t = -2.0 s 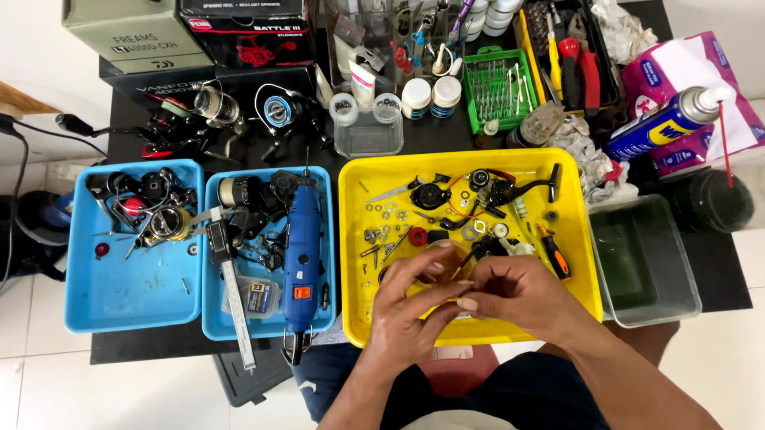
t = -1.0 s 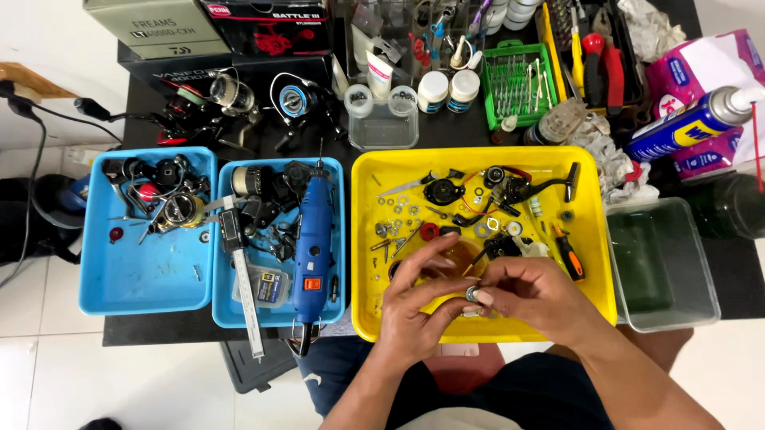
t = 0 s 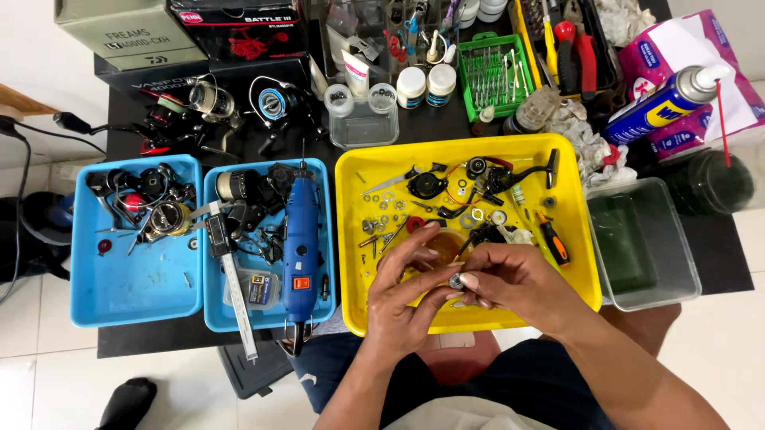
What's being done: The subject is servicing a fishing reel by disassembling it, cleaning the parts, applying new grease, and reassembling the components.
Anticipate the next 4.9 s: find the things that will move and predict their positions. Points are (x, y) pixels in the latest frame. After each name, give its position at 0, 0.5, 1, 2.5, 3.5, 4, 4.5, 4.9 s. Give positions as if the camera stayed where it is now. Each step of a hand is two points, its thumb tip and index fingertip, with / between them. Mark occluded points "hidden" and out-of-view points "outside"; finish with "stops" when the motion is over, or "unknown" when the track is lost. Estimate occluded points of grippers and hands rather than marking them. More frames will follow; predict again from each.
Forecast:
small silver ball bearing: (457, 281) (458, 283) (449, 280) (441, 286) (442, 288) (437, 282) (419, 271) (338, 254)
left hand: (455, 286)/(459, 263) (457, 289)/(461, 264) (451, 291)/(447, 266) (443, 295)/(446, 272) (444, 293)/(448, 277) (442, 292)/(444, 279) (418, 276)/(429, 260) (342, 259)/(358, 246)
right hand: (465, 282)/(462, 283) (465, 282)/(467, 288) (488, 312)/(479, 293) (515, 333)/(473, 312) (501, 335)/(467, 324) (493, 325)/(460, 327) (526, 303)/(492, 276) (515, 272)/(507, 261)

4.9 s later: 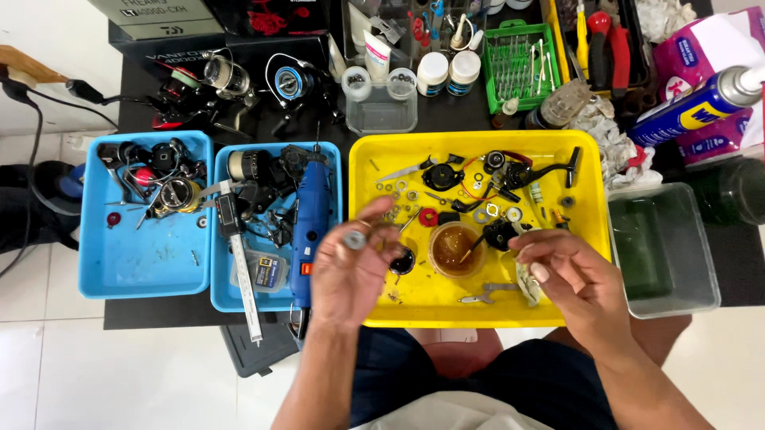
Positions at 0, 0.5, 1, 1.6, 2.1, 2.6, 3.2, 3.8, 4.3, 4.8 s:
small silver ball bearing: (354, 240) (417, 240) (378, 235) (441, 251) (425, 251) (394, 197) (379, 199) stops
left hand: (358, 245)/(374, 233) (412, 254)/(416, 226) (376, 244)/(380, 222) (437, 261)/(431, 220) (426, 263)/(415, 215) (380, 285)/(377, 286) (354, 283)/(359, 275) (362, 287)/(360, 270) (357, 238)/(363, 230) (357, 238)/(363, 230)
right hand: (533, 270)/(526, 259) (550, 240)/(551, 226) (558, 233)/(564, 220) (455, 259)/(446, 223) (426, 258)/(414, 241) (399, 205)/(394, 189) (388, 210)/(373, 192) (519, 204)/(517, 190) (534, 214)/(530, 205) (536, 214)/(531, 207)

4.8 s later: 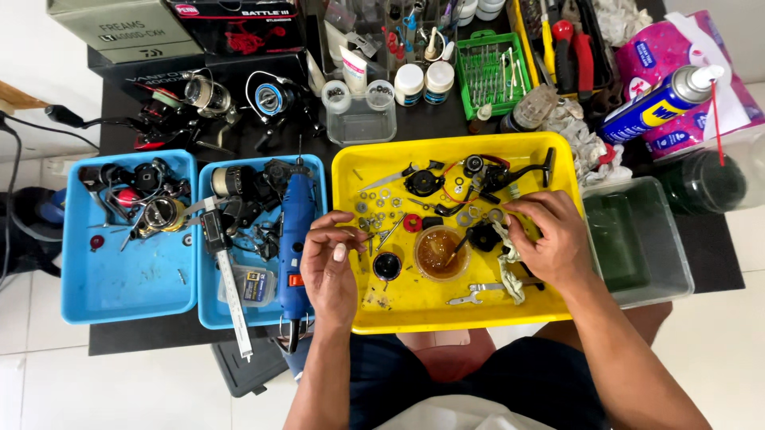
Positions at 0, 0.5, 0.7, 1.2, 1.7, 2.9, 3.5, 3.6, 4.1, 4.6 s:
black reel body with shaft: (483, 236) (483, 236) (483, 236) (483, 236) (489, 237) (459, 269) (459, 294) (460, 283) (447, 272) (422, 259)
left hand: (339, 245)/(345, 237) (346, 242)/(349, 236) (347, 244)/(348, 237) (348, 245)/(351, 238) (347, 248)/(348, 240) (442, 267)/(449, 246) (450, 263)/(450, 252) (443, 266)/(447, 254) (454, 299)/(445, 258) (424, 288)/(411, 253)
right hand: (512, 212)/(506, 205) (509, 219)/(501, 210) (501, 231)/(495, 218) (525, 232)/(524, 220) (491, 255)/(498, 226) (459, 300)/(471, 263) (478, 312)/(467, 270) (478, 305)/(472, 265) (477, 300)/(483, 251) (484, 274)/(488, 252)

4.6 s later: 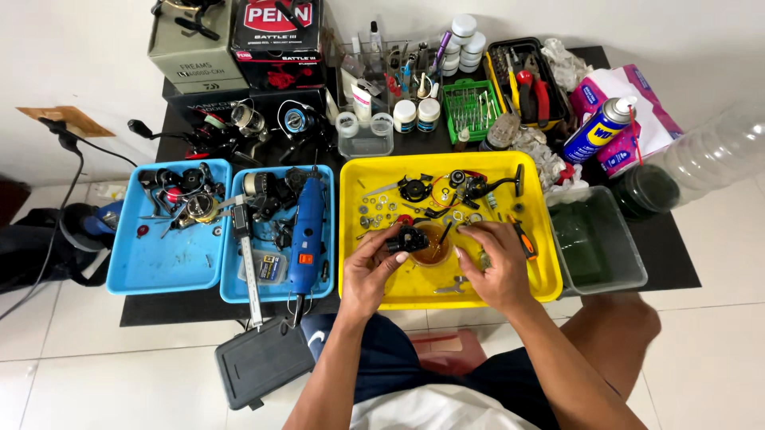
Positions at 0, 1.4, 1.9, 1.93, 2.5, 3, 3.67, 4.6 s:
black reel body with shaft: (409, 240) (389, 203) (388, 204) (388, 204) (373, 198) (372, 201) (378, 204) (429, 211)
left hand: (407, 255)/(398, 226) (384, 220)/(371, 200) (387, 223)/(373, 202) (387, 223)/(373, 203) (371, 213)/(358, 194) (371, 217)/(356, 198) (385, 222)/(368, 201) (428, 228)/(414, 202)
right hand: (458, 249)/(459, 228) (444, 200)/(439, 186) (445, 200)/(439, 187) (446, 200)/(440, 187) (450, 203)/(443, 189) (437, 205)/(430, 198) (403, 233)/(392, 219) (515, 237)/(511, 222)

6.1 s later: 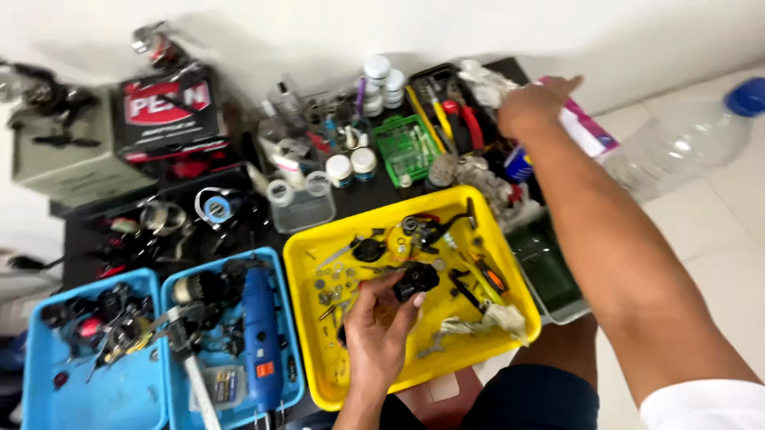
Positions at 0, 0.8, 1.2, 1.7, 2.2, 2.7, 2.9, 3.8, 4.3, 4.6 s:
black reel body with shaft: (416, 282) (392, 296) (380, 311) hidden hidden hidden (372, 315) (379, 318) (379, 311) (392, 321)
white tissue sheet: hidden (421, 219) (439, 299) (387, 318) (389, 304) (368, 299) (388, 299) (394, 294) (397, 281) (406, 281)
left hand: (420, 295)/(403, 276) (387, 317)/(367, 298) (397, 328)/(372, 304) (394, 337)/(373, 314) (391, 334)/(376, 314) (379, 329)/(372, 323) (396, 319)/(376, 303) (401, 328)/(375, 300) (397, 318)/(375, 298) (409, 326)/(386, 302)
right hand: (504, 132)/(520, 98) (472, 236)/(463, 200) (463, 286)/(461, 267) (414, 343)/(410, 319) (424, 331)/(411, 308) (418, 350)/(394, 312) (413, 328)/(402, 304) (409, 313)/(401, 306) (411, 305)/(404, 293) (414, 308)/(417, 303)

